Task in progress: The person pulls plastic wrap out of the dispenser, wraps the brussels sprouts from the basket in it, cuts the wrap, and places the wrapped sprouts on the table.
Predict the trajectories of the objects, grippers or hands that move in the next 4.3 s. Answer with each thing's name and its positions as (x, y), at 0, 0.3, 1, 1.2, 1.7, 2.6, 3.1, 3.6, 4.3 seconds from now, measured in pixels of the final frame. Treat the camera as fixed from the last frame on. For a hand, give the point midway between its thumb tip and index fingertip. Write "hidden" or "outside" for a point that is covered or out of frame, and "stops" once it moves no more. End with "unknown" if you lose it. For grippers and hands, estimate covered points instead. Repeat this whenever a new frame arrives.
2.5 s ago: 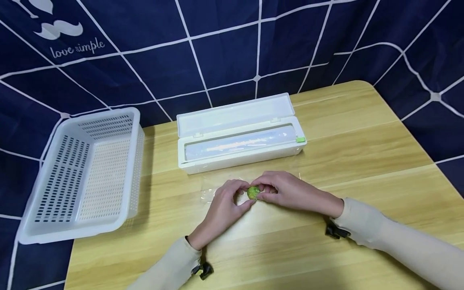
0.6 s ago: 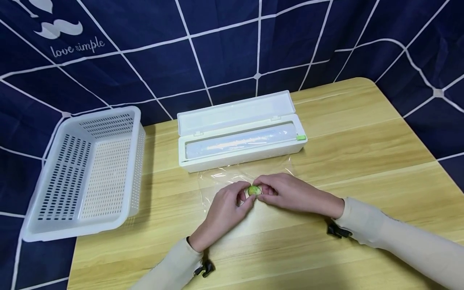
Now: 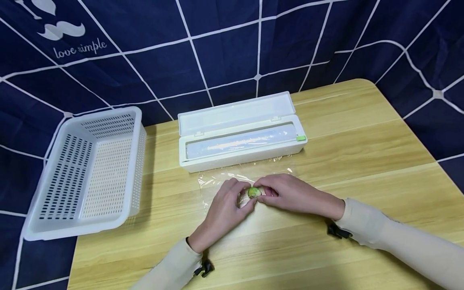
left hand: (261, 195) (261, 196) (261, 196) (262, 197) (260, 196) (260, 190) (256, 186) (258, 191) (258, 190)

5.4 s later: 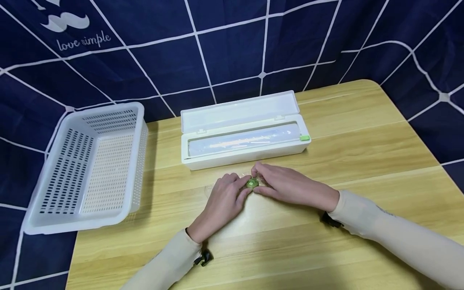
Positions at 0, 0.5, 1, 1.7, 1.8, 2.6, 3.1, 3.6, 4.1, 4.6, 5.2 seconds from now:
green brussels sprout: (252, 184) (250, 182) (250, 182) (251, 181) (250, 182) (251, 179) (251, 178) (257, 177) (253, 171) (250, 170) (248, 169)
clear plastic wrap sheet: (250, 181) (249, 180) (249, 181) (250, 181) (249, 181) (250, 179) (251, 178) (260, 182) (256, 176) (252, 172) (247, 166)
left hand: (258, 184) (256, 183) (259, 184) (255, 183) (255, 182) (254, 181) (256, 180) (262, 180) (256, 174) (257, 176) (251, 173)

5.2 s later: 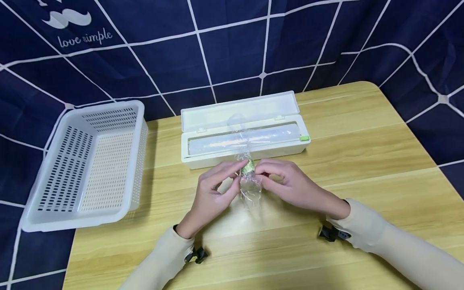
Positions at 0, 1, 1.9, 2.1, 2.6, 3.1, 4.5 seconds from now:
left hand: (250, 171) (257, 179) (253, 182) (254, 182) (247, 173) (249, 170) (253, 181)

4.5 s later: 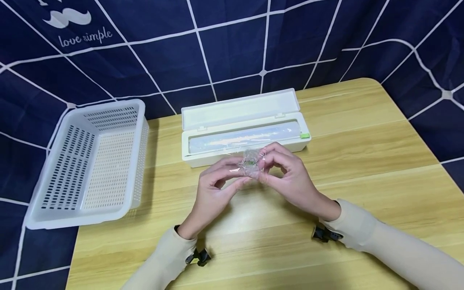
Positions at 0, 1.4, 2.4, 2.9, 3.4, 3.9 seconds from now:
green brussels sprout: (251, 165) (247, 166) (247, 170) (246, 173) (245, 173) hidden
clear plastic wrap sheet: (249, 163) (241, 163) (243, 172) (242, 176) (242, 173) hidden

